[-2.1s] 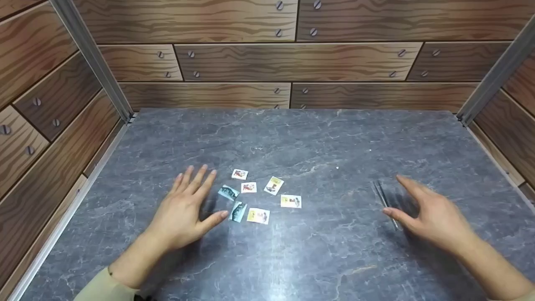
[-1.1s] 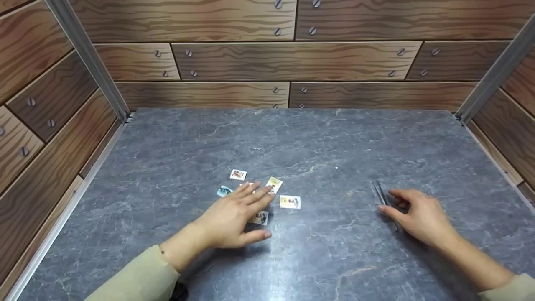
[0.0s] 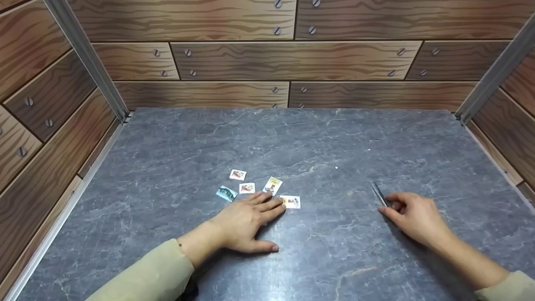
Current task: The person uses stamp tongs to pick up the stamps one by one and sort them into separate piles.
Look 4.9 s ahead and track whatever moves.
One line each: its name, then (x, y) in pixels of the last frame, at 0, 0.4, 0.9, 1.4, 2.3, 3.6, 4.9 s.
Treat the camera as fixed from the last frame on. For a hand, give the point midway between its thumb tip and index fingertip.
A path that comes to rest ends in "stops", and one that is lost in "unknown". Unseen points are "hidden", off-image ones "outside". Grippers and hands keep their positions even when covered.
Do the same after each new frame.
metal stamp tongs: (383, 201) (383, 200) (382, 200) (382, 200) (366, 192) (328, 199) (325, 200)
right hand: (387, 206) (386, 206) (386, 204) (386, 204) (372, 197) (336, 204) (333, 205)

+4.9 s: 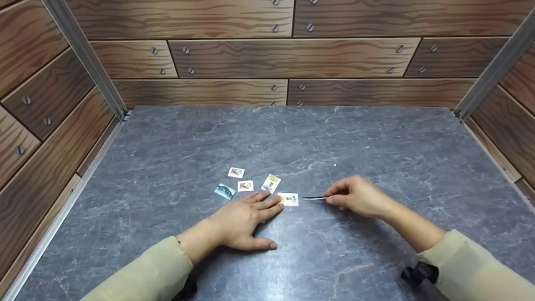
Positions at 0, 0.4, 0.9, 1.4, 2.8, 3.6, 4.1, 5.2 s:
metal stamp tongs: (324, 197) (322, 198) (321, 198) (320, 197) (319, 192) (319, 191) (322, 189) (336, 181)
yellow and white stamp: (288, 199) (288, 199) (288, 199) (288, 199) (288, 198) (288, 197) (291, 195) (302, 182)
right hand: (331, 202) (330, 202) (330, 202) (329, 202) (327, 195) (327, 194) (331, 192) (344, 184)

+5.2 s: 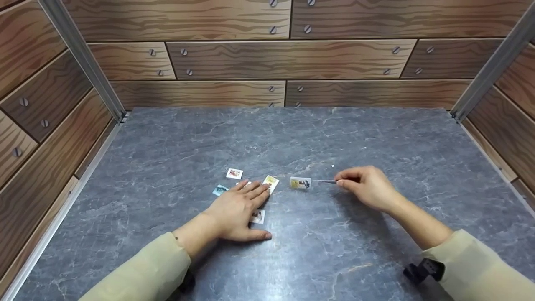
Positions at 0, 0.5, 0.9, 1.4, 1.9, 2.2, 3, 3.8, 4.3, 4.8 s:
metal stamp tongs: (334, 181) (335, 180) (337, 176) (349, 163) (370, 156) (383, 155) (400, 151) (400, 152) (399, 152) (404, 152)
yellow and white stamp: (300, 183) (303, 180) (305, 177) (316, 161) (338, 153) (352, 152) (370, 152) stops
right hand: (342, 184) (343, 183) (346, 180) (358, 167) (377, 160) (390, 158) (406, 155) (406, 154) (406, 154) (412, 153)

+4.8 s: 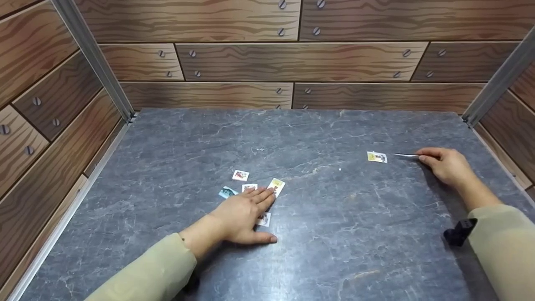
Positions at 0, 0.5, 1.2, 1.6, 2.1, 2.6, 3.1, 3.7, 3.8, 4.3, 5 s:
metal stamp tongs: (414, 156) (416, 150) (375, 145) (353, 150) (335, 157) (318, 169) (311, 175) (305, 177) stops
right hand: (421, 157) (422, 152) (382, 148) (359, 154) (342, 162) (326, 172) (318, 177) (314, 180) stops

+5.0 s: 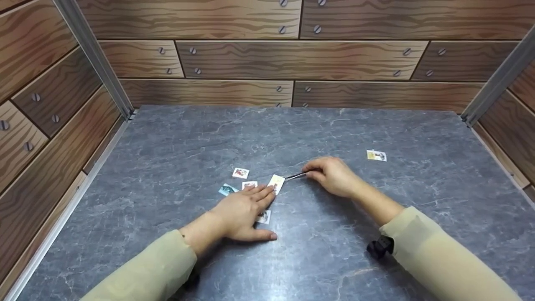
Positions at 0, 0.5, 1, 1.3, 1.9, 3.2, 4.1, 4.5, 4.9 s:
metal stamp tongs: (303, 174) (303, 173) (304, 173) (307, 172) (321, 169) (371, 157) (411, 153) (420, 157) (422, 159)
yellow and white stamp: (276, 184) (275, 183) (276, 182) (278, 180) (290, 174) (338, 157) (377, 147) (385, 150) (388, 152)
right hand: (312, 177) (312, 176) (313, 176) (316, 175) (330, 172) (379, 161) (418, 157) (426, 160) (429, 162)

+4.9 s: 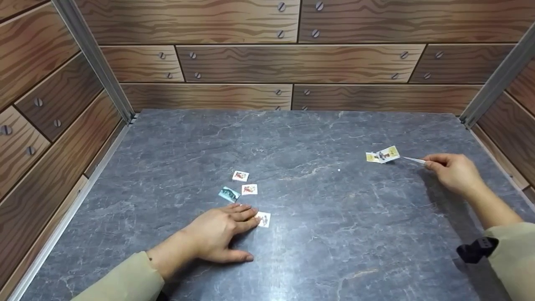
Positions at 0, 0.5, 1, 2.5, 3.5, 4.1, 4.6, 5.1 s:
metal stamp tongs: (421, 161) (422, 162) (423, 163) (387, 155) (312, 191) (295, 207) (292, 209) (290, 208)
right hand: (427, 164) (428, 166) (430, 165) (392, 159) (321, 195) (305, 208) (301, 211) (299, 211)

